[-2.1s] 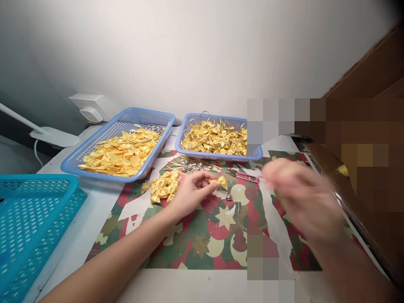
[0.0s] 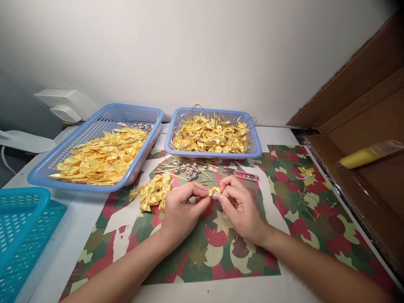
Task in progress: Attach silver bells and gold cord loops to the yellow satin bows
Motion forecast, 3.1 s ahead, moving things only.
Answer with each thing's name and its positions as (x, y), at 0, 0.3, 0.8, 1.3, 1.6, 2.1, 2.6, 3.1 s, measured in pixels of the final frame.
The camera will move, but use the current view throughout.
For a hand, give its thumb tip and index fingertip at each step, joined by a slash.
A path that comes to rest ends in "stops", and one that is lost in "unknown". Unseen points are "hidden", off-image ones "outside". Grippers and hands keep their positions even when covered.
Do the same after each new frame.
yellow satin bow with silver bell: (215, 193) (215, 193) (216, 190) (222, 199) (222, 202) (205, 184) (217, 200) (210, 197)
gold cord with needle: (237, 227) (233, 226) (237, 231) (237, 224) (241, 230) (317, 170) (327, 164) (300, 159)
left hand: (209, 195)/(208, 200) (209, 197)/(209, 203) (208, 196)/(207, 202) (215, 204)/(214, 211) (215, 202)/(215, 212) (200, 184)/(206, 184) (216, 202)/(212, 200) (212, 183)/(216, 190)
right hand: (221, 195)/(229, 209) (221, 197)/(228, 211) (218, 206)/(223, 190) (219, 201)/(220, 200) (222, 192)/(219, 201) unknown

